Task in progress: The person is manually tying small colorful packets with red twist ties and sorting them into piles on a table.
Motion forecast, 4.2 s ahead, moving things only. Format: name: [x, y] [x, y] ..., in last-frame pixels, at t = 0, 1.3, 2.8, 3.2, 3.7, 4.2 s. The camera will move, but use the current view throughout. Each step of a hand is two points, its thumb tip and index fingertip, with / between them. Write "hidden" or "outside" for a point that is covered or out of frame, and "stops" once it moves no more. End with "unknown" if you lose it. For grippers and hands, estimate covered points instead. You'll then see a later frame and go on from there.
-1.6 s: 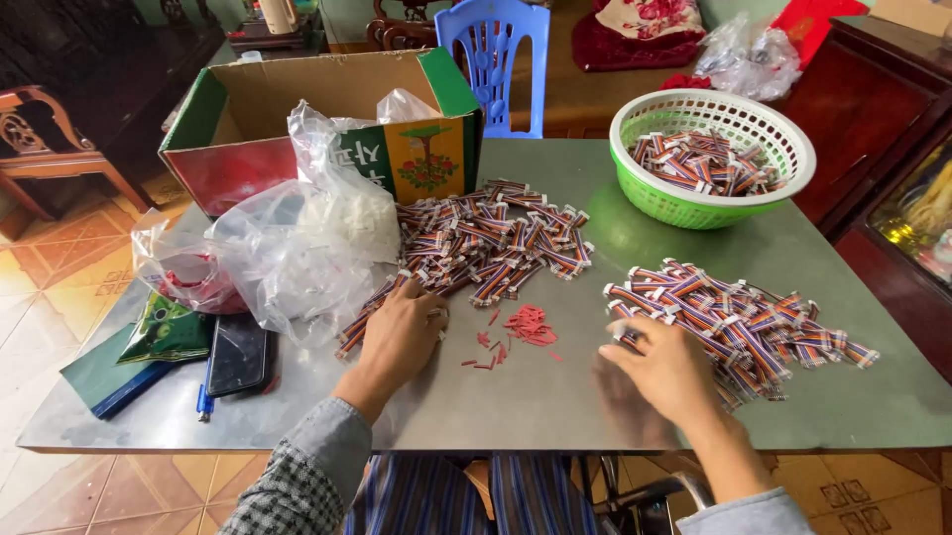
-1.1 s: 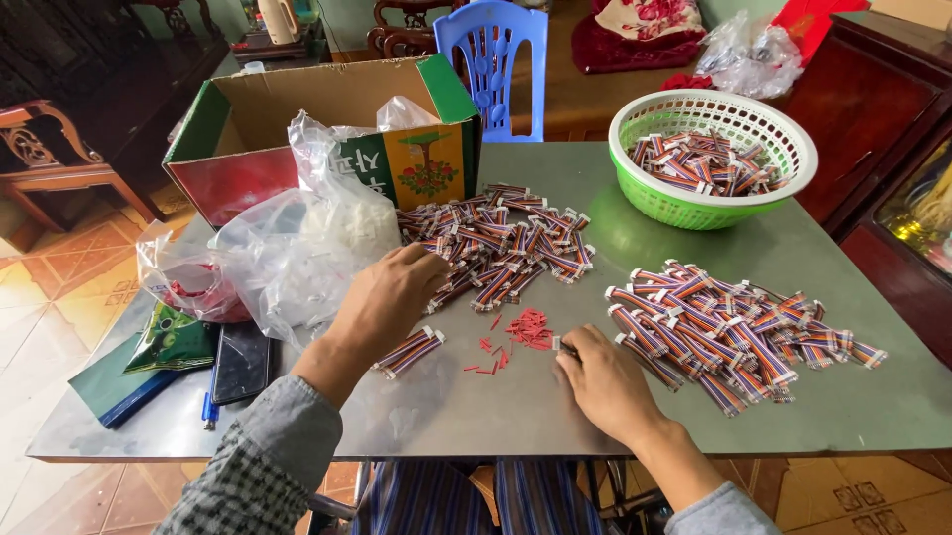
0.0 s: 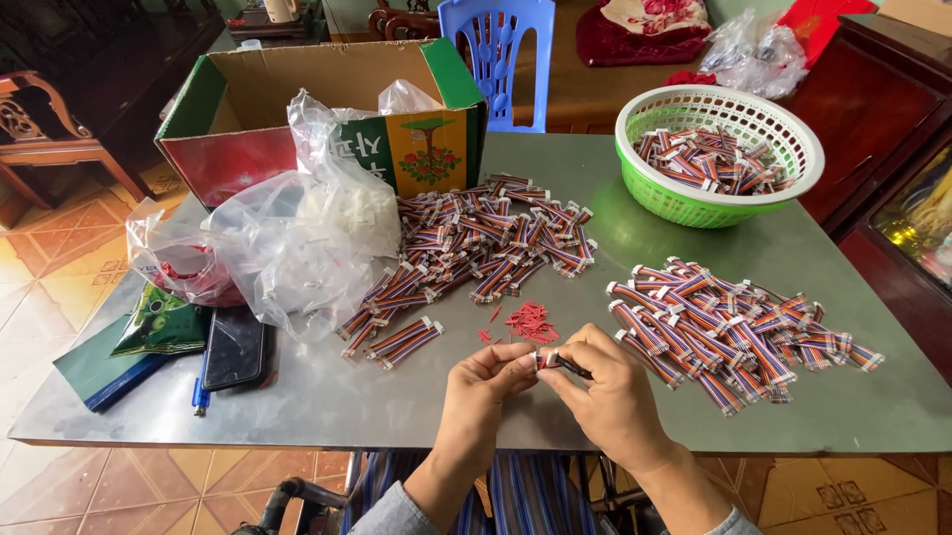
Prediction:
small black hand tool: [570, 366] [560, 374] [502, 328] [555, 316] [587, 365] [570, 372]
striped packet with white ends: [535, 360] [557, 363] hidden hidden hidden hidden
striped packet with white ends: [412, 345] [412, 345] [413, 299] [473, 304] [542, 348] [540, 361]
left hand: [531, 357]/[537, 352] [541, 370]/[540, 366] [417, 292]/[433, 276] [440, 313]/[439, 298] [519, 351]/[522, 342] [530, 360]/[539, 351]
right hand: [539, 370]/[550, 360] [559, 377]/[584, 398] [497, 341]/[501, 334] [526, 338]/[530, 330] [554, 363]/[543, 350] [535, 374]/[536, 353]

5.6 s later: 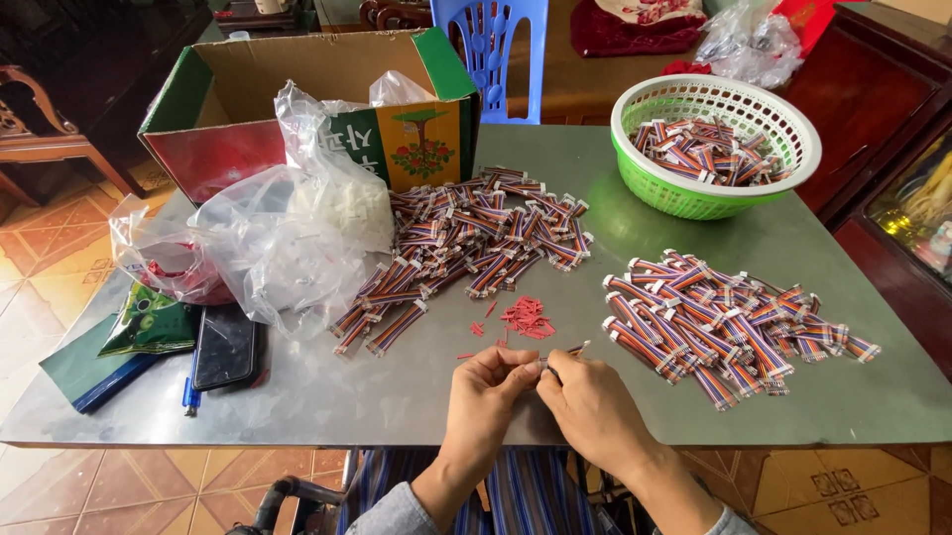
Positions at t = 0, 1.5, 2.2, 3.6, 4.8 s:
small black hand tool: [549, 370] [554, 347] [557, 343] [564, 378] [564, 363]
striped packet with white ends: [396, 327] hidden [450, 317] [533, 366] [542, 363]
left hand: [539, 366]/[537, 361] [430, 331]/[428, 318] [432, 301]/[440, 283] [531, 360]/[542, 352] [532, 360]/[532, 355]
right hand: [552, 375]/[571, 396] [537, 363]/[532, 351] [550, 343]/[543, 346] [542, 376]/[528, 346] [557, 374]/[567, 376]

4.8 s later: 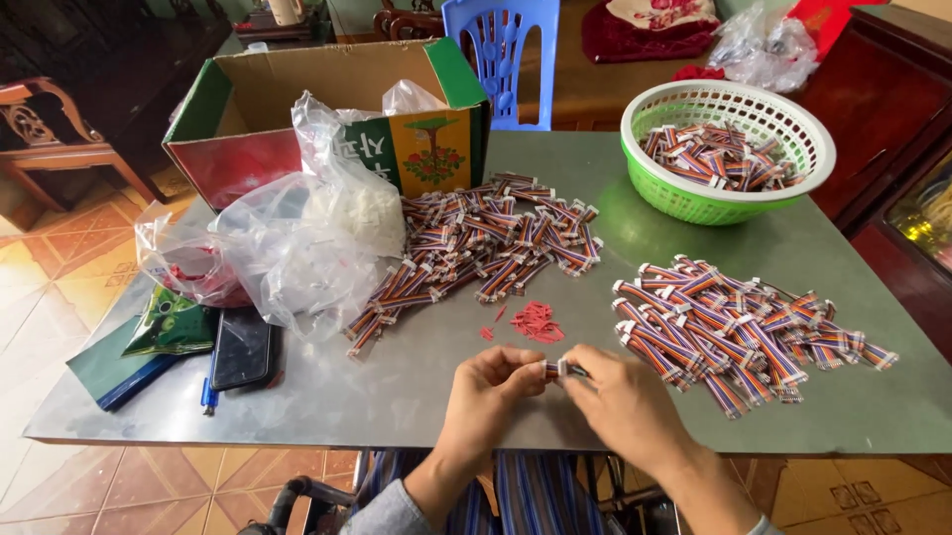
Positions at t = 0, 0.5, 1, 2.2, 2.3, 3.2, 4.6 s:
small black hand tool: [574, 370] [569, 351] [511, 344] [576, 372] [570, 374] [561, 372] [619, 349]
left hand: [542, 367]/[542, 362] [428, 327]/[431, 321] [444, 330]/[465, 311] [526, 353]/[531, 341] [533, 355]/[537, 343] [539, 365]/[541, 361] [420, 289]/[422, 270]
right hand: [567, 381]/[577, 383] [559, 364]/[559, 361] [512, 351]/[512, 344] [555, 368]/[550, 341] [551, 370]/[546, 342] [557, 374]/[581, 395] [603, 358]/[605, 349]

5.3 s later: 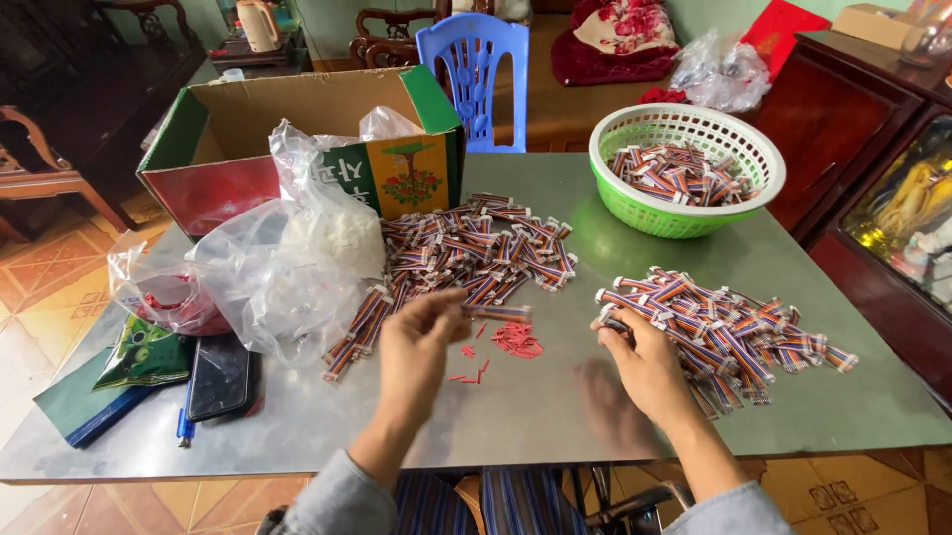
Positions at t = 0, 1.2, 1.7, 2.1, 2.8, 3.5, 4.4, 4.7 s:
small black hand tool: [614, 325] [546, 374] [537, 384] [563, 364] [505, 359] [580, 360] [547, 377] [550, 382]
striped packet with white ends: [495, 314] [520, 374] [536, 377] hidden hidden hidden hidden hidden
striped packet with white ends: hidden hidden hidden hidden hidden [510, 336] [522, 373] [533, 377]
left hand: [459, 312]/[469, 295] [512, 371]/[514, 368] [523, 380]/[522, 377] [510, 362]/[507, 353] [386, 310]/[392, 293] [475, 340]/[476, 329] [518, 371]/[526, 361] [521, 373]/[522, 366]
right hand: [605, 332]/[594, 328] [537, 378]/[555, 399] [534, 387]/[552, 406] [561, 377]/[563, 374] [494, 367]/[492, 359] [557, 358]/[542, 361] [520, 392]/[511, 359] [542, 385]/[568, 406]

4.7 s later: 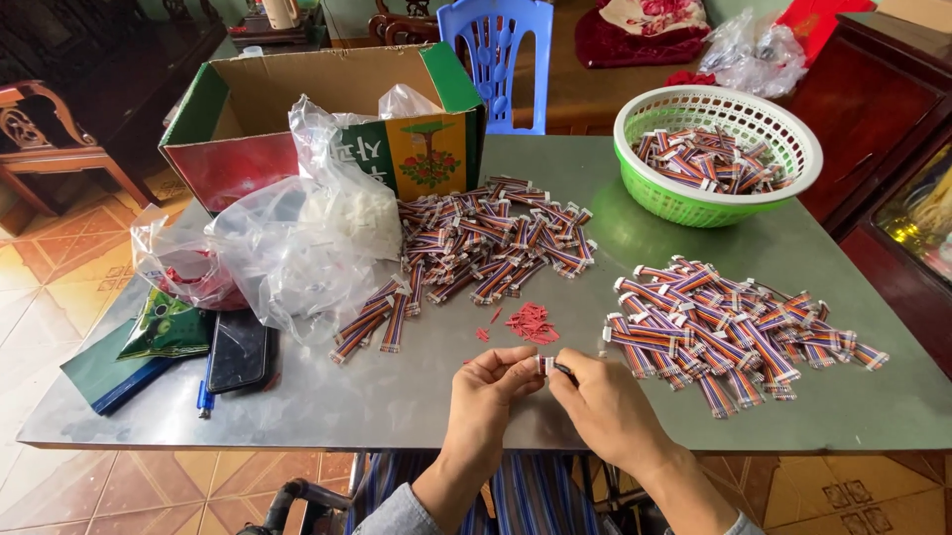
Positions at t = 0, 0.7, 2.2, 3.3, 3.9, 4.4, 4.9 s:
small black hand tool: [564, 370] [548, 360] [584, 351] [563, 367] [557, 375] [572, 351] [561, 345]
striped packet with white ends: hidden hidden [473, 301] [540, 361] [553, 365] [549, 361] hidden
striped packet with white ends: hidden hidden hidden hidden hidden [369, 328] [397, 322]
left hand: [535, 360]/[536, 352] [534, 366]/[535, 360] [463, 308]/[484, 289] [527, 354]/[531, 349] [540, 367]/[540, 368] [519, 355]/[523, 350] [392, 328]/[396, 309]
right hand: [555, 373]/[582, 395] [546, 373]/[560, 385] [555, 354]/[542, 343] [553, 368]/[572, 390] [552, 376]/[579, 398] [543, 383]/[559, 338] [547, 360]/[544, 349]

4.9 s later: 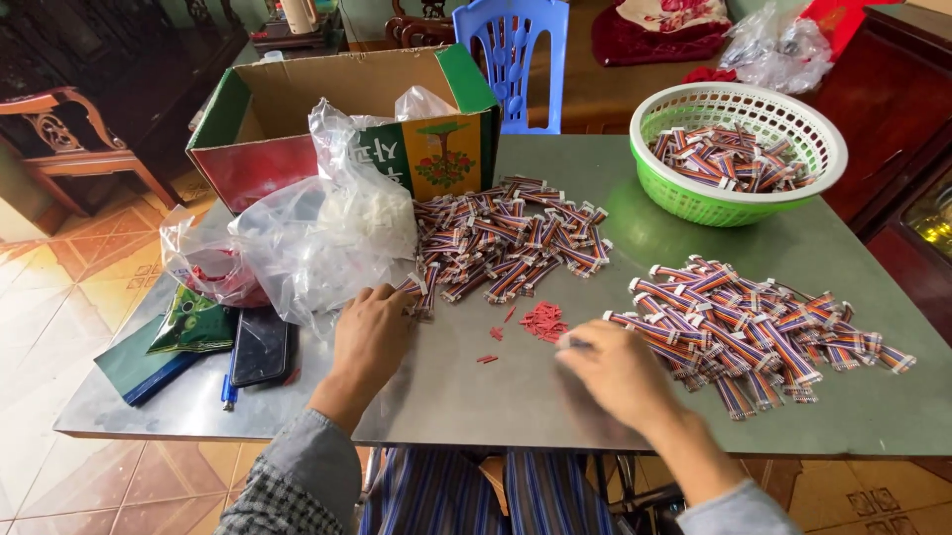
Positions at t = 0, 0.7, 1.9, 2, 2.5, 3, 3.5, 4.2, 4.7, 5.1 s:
small black hand tool: [576, 343] [547, 333] [575, 372] [570, 369] [566, 365] [577, 348] [556, 335] [534, 344] [587, 360] [579, 357]
striped packet with white ends: [413, 319] [452, 312] [547, 362] [544, 362] [552, 361] [559, 353] hidden hidden hidden hidden
striped packet with white ends: hidden hidden [379, 329] [379, 329] [379, 329] [379, 329] [411, 327] [457, 325] [547, 343] [548, 351]
left hand: [408, 325]/[412, 306] [431, 285]/[440, 275] [542, 353]/[552, 347] [541, 354]/[551, 348] [542, 357]/[544, 352] [539, 348]/[541, 343] [404, 325]/[401, 313] [439, 303]/[452, 286] [527, 343]/[532, 330] [540, 349]/[544, 341]
right hand: [562, 357]/[558, 347] [535, 342]/[528, 335] [550, 370]/[542, 344] [546, 372]/[538, 340] [562, 368]/[580, 392] [555, 375]/[566, 334] [547, 349]/[544, 340] [525, 358]/[515, 342] [564, 360]/[554, 341] [550, 364]/[557, 344]

